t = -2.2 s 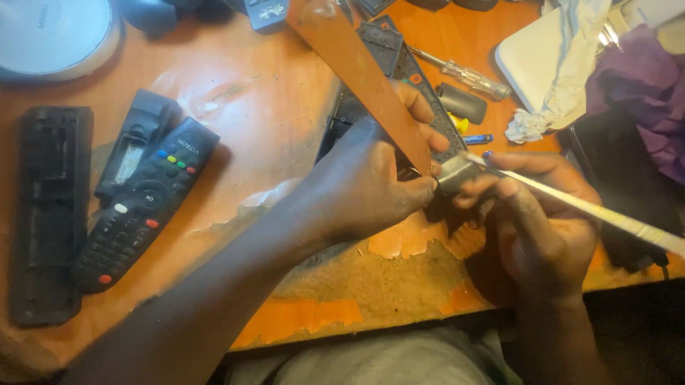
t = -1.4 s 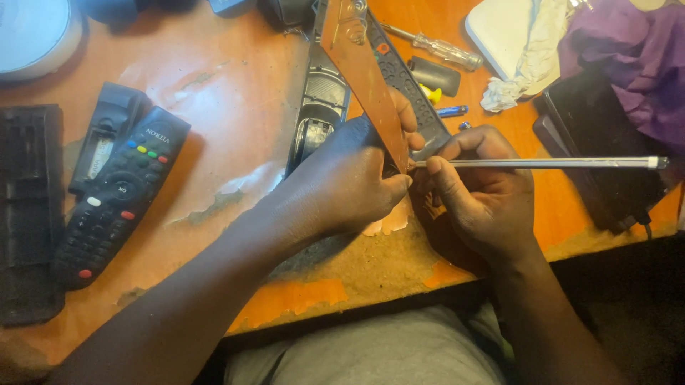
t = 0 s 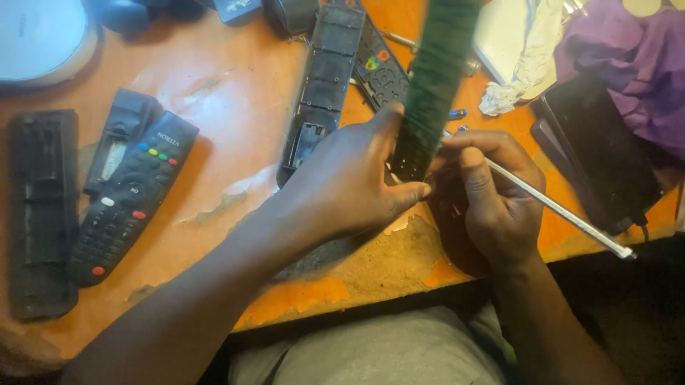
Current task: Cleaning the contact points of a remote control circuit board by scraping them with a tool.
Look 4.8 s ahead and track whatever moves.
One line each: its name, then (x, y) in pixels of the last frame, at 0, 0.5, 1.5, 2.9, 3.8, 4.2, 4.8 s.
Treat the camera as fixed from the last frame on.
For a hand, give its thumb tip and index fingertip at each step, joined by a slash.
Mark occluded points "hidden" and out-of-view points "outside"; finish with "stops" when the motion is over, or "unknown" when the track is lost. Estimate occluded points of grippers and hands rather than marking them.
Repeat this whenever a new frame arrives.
green remote circuit board: (437, 83) (461, 98) (459, 98) (497, 127) (501, 126) (502, 129) (483, 118)
striped pencil-like scraping tool: (535, 194) (528, 210) (525, 215) (527, 178) (516, 173) (515, 176) (541, 176)
left hand: (426, 189)/(411, 139) (432, 210)/(405, 170) (434, 197)/(418, 169) (444, 220)/(456, 126) (436, 220)/(444, 131) (435, 223)/(446, 132) (449, 204)/(453, 165)
right hand: (470, 151)/(448, 145) (451, 161)/(442, 167) (446, 161)/(440, 174) (463, 159)/(456, 139) (454, 158)/(442, 136) (459, 158)/(449, 149) (511, 135)/(474, 137)

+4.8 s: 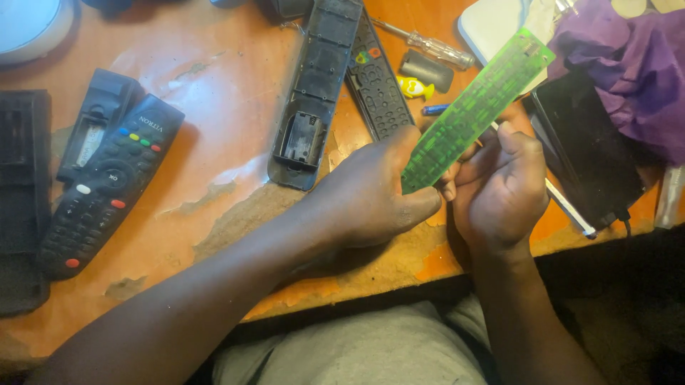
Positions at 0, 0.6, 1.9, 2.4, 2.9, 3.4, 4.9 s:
green remote circuit board: (477, 109) (479, 105) (463, 133) (475, 140) (478, 143) (478, 144) (461, 142)
left hand: (442, 195)/(446, 157) (441, 191)/(452, 172) (444, 182)/(438, 154) (444, 196)/(429, 168) (444, 197)/(425, 171) (443, 198)/(419, 178) (444, 191)/(420, 181)
right hand: (505, 127)/(468, 128) (474, 151)/(489, 115) (491, 124)/(466, 137) (498, 122)/(473, 153) (503, 123)/(475, 158) (505, 125)/(478, 141) (538, 116)/(492, 114)

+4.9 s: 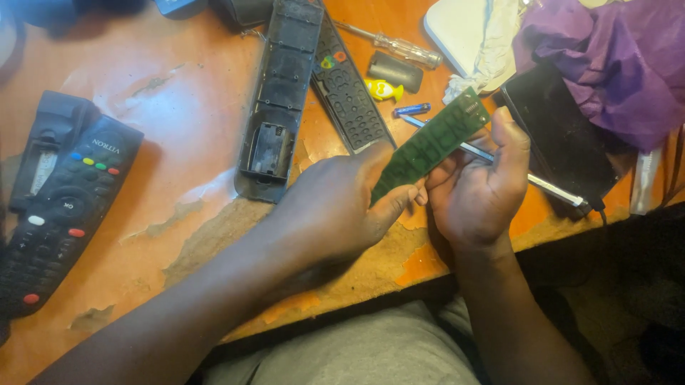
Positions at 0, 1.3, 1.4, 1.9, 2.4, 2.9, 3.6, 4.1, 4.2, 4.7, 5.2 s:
green remote circuit board: (429, 144) (431, 144) (430, 144) (432, 143) (432, 142) (432, 141) (403, 97) (367, 77) (386, 68) (383, 108) (368, 135)
striped pencil-like scraping tool: (492, 159) (492, 168) (491, 167) (492, 168) (493, 167) (491, 166) (559, 246) (536, 256) (531, 258) (511, 266) (471, 217)
black remote back casing with battery compartment: (280, 98) (280, 98) (280, 98) (280, 98) (280, 98) (280, 98) (280, 98) (280, 98) (272, 94) (257, 101) (260, 90)
left hand: (415, 196)/(392, 186) (420, 197)/(394, 179) (415, 197)/(392, 176) (420, 194)/(402, 170) (419, 195)/(411, 149) (421, 196)/(401, 161) (397, 161)/(383, 140) (380, 149)/(363, 127) (374, 143)/(360, 120) (372, 175)/(344, 133) (349, 188)/(334, 159)
right hand: (502, 115)/(457, 114) (477, 134)/(437, 153) (475, 135)/(442, 146) (473, 136)/(437, 138) (483, 130)/(437, 120) (489, 131)/(432, 119) (522, 249)/(490, 243) unknown

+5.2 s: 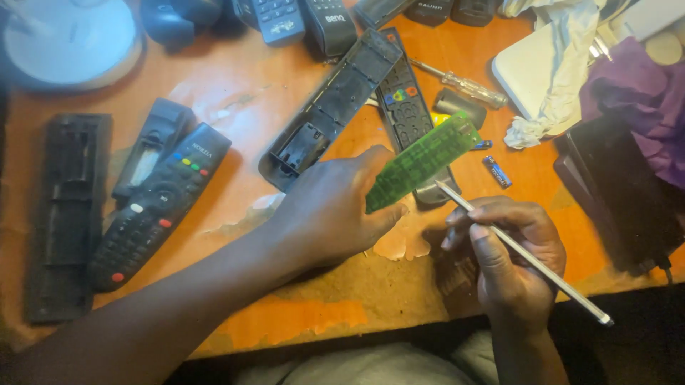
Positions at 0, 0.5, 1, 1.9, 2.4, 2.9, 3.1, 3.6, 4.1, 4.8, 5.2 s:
striped pencil-like scraping tool: (523, 252) (497, 250) (483, 248) (473, 250) (478, 243) (477, 246) (473, 249) (468, 251) (475, 252) (472, 248) (469, 248)
left hand: (398, 208)/(386, 179) (394, 207)/(379, 174) (387, 215)/(371, 181) stops
right hand: (478, 229)/(480, 219) (473, 232)/(472, 211) (464, 228)/(467, 213) (453, 228)/(453, 216) (451, 226)/(451, 214) (454, 226)/(456, 215) (449, 229)/(448, 219) (444, 235)/(440, 220) (454, 235)/(450, 220) (449, 231)/(446, 218) (447, 230)/(445, 219)

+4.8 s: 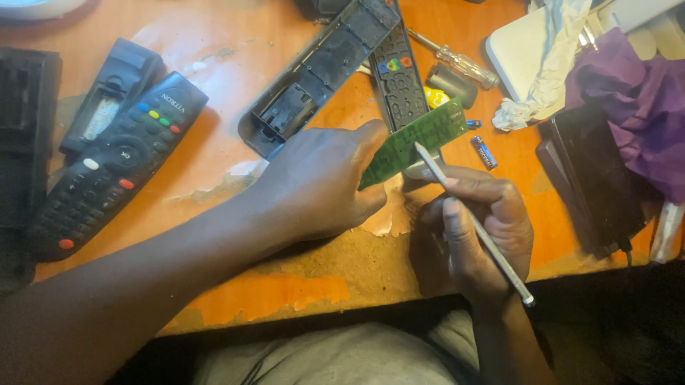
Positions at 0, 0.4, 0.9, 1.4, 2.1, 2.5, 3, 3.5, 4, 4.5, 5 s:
striped pencil-like scraping tool: (473, 224) (469, 224) (466, 222) (462, 232) (471, 226) (467, 225) (463, 232) (476, 217) (488, 226) (475, 233) (475, 227)
left hand: (382, 189)/(371, 154) (385, 189)/(368, 154) (381, 190)/(370, 155) (380, 190)/(369, 156) (382, 195)/(369, 152) (385, 190)/(381, 143) (384, 191)/(401, 125) (378, 192)/(403, 125) (394, 192)/(408, 133) (369, 191)/(392, 144) (390, 187)/(401, 158)
right hand: (450, 205)/(447, 193) (447, 205)/(445, 193) (440, 207)/(438, 195) (439, 211)/(437, 198) (444, 209)/(439, 190) (438, 207)/(436, 191) (438, 207)/(434, 196) (447, 200)/(444, 191) (468, 205)/(462, 179) (453, 216)/(452, 184) (451, 209)/(448, 179)

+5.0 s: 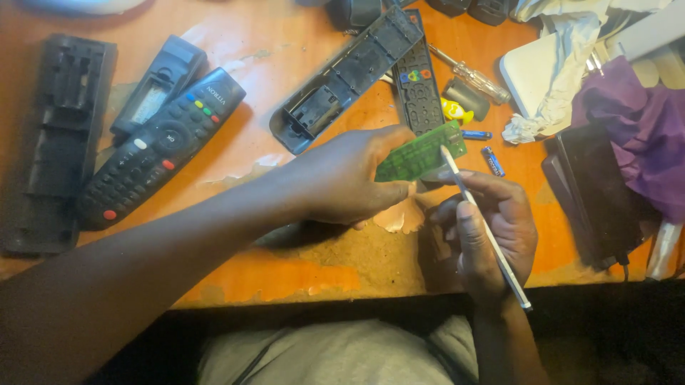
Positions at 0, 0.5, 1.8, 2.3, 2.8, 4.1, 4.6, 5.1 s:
striped pencil-like scraping tool: (485, 228) (479, 231) (488, 214) (485, 221) (491, 229) (480, 232) (481, 231) (486, 228)
left hand: (408, 187)/(419, 163) (408, 187)/(425, 145) (410, 185)/(421, 144) (412, 187)/(422, 144) (418, 191)/(427, 142) (410, 189)/(428, 152) (416, 188)/(429, 155) (406, 191)/(423, 154)
right hand: (464, 210)/(462, 183) (460, 206)/(451, 184) (471, 197)/(462, 181) (467, 199)/(458, 182) (466, 204)/(458, 186) (461, 211)/(450, 191) (456, 214)/(445, 194) (464, 208)/(454, 188)

